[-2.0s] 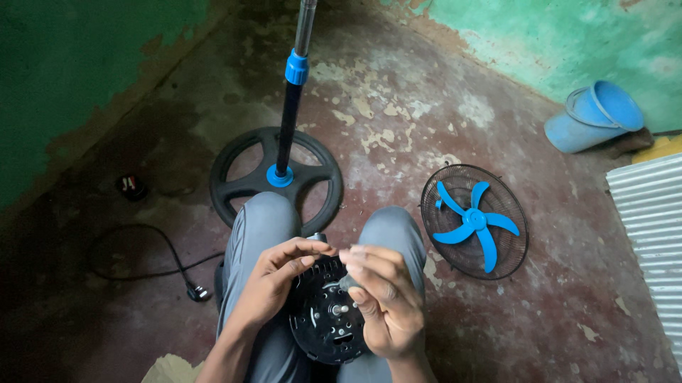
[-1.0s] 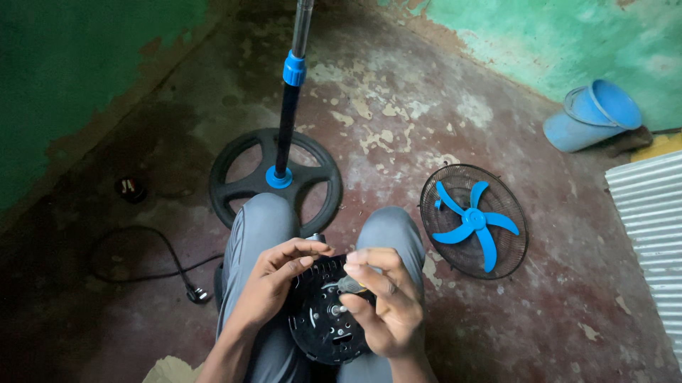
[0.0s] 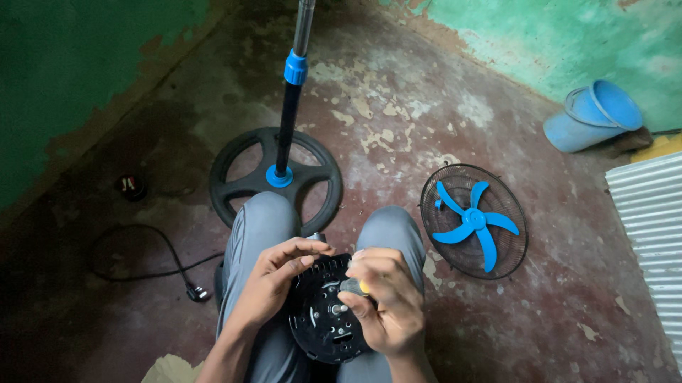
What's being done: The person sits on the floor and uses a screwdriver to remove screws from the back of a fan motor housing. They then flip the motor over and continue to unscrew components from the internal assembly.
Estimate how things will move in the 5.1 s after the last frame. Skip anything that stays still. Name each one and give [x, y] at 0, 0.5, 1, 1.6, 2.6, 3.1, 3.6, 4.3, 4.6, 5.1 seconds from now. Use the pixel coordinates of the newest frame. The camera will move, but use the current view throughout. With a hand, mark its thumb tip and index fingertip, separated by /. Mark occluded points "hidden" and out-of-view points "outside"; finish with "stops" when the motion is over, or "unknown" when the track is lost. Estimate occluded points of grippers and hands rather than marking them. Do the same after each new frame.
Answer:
right hand: [342, 294]/[351, 266] [363, 294]/[352, 267] [350, 293]/[351, 261] [339, 293]/[344, 265] [341, 294]/[345, 269] [345, 308]/[344, 280] [356, 291]/[349, 265] [349, 292]/[354, 266] [356, 293]/[347, 264] [361, 288]/[351, 265]

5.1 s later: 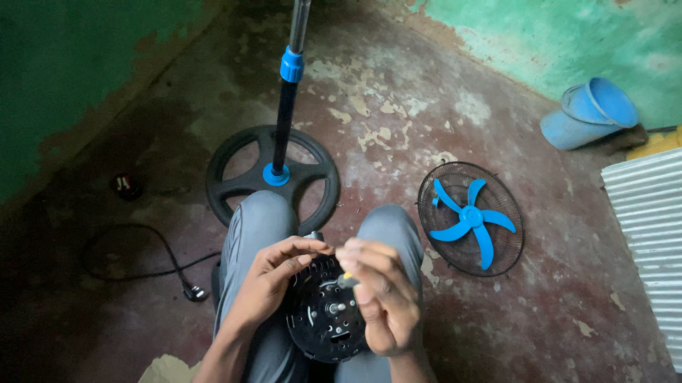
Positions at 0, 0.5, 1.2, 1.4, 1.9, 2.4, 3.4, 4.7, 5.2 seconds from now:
left hand: [308, 259]/[322, 248] [308, 260]/[322, 248] [333, 296]/[335, 288] [333, 300]/[338, 286] [334, 301]/[336, 279] [332, 291]/[339, 286] [334, 293]/[329, 275] [334, 293]/[331, 280] [335, 292]/[332, 281]
right hand: [357, 286]/[347, 263] [350, 291]/[343, 265] [359, 291]/[352, 270] [342, 296]/[355, 272] [358, 279]/[354, 259] [341, 297]/[346, 270] [342, 290]/[358, 267] [337, 293]/[348, 262] [337, 288]/[352, 262]

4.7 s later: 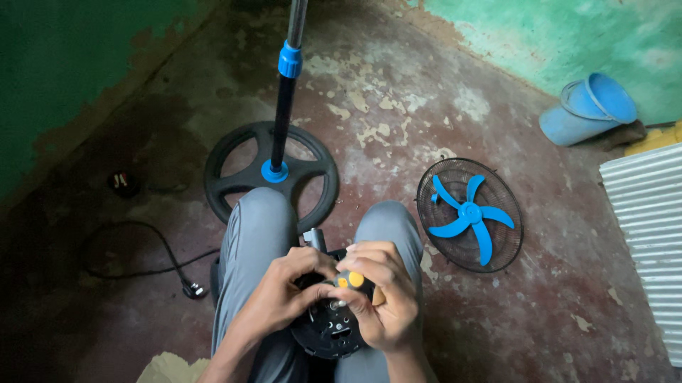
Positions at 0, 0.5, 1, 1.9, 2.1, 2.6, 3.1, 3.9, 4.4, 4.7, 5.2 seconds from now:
grey and yellow screwdriver: [351, 281] [353, 280] [346, 282] [355, 273] [348, 271] [352, 264] [350, 277] [349, 271] [347, 259] [346, 258] [341, 253]
left hand: [333, 292]/[330, 279] [333, 291]/[331, 279] [334, 292]/[328, 280] [337, 292]/[336, 277] [339, 284]/[333, 275] [331, 277]/[330, 271] [331, 290]/[327, 281] [325, 284]/[331, 276] [328, 279]/[329, 274] stops
right hand: [336, 292]/[347, 261] [336, 287]/[351, 260] [333, 290]/[344, 263] [346, 275]/[355, 251] [344, 274]/[348, 251] [343, 267]/[353, 246] [333, 282]/[348, 257] [331, 280]/[344, 254] [333, 265]/[336, 241] [326, 261]/[339, 239] [351, 257]/[337, 233]

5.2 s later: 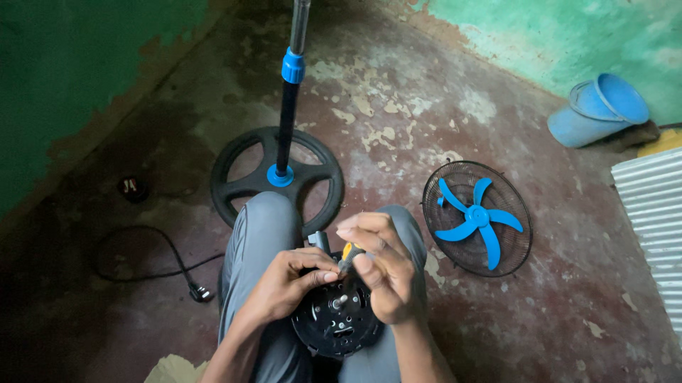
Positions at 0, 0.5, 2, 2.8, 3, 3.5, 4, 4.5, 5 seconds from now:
right hand: [358, 259]/[345, 235] [351, 253]/[347, 231] [343, 269]/[341, 241] [348, 259]/[341, 238] [335, 268]/[345, 239] [349, 266]/[341, 241] stops

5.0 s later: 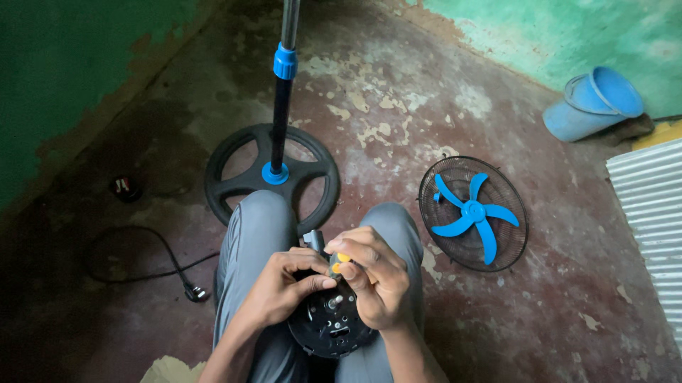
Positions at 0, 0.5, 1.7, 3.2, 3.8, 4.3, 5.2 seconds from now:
right hand: [340, 265]/[332, 241] [326, 261]/[340, 242] [332, 265]/[342, 241] [333, 264]/[338, 240] [326, 278]/[336, 245] [352, 269]/[340, 247] [353, 271]/[335, 250]

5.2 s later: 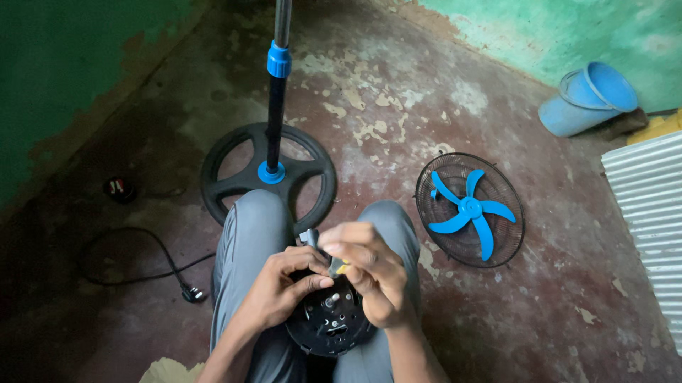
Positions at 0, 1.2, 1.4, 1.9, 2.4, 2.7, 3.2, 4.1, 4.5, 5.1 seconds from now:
right hand: [352, 271]/[334, 250] [338, 275]/[328, 251] [352, 272]/[337, 253] [331, 276]/[355, 253] [342, 267]/[336, 245] [332, 263]/[348, 238] [348, 264]/[342, 244] [337, 263]/[337, 240] [334, 263]/[340, 242] [326, 271]/[335, 243]

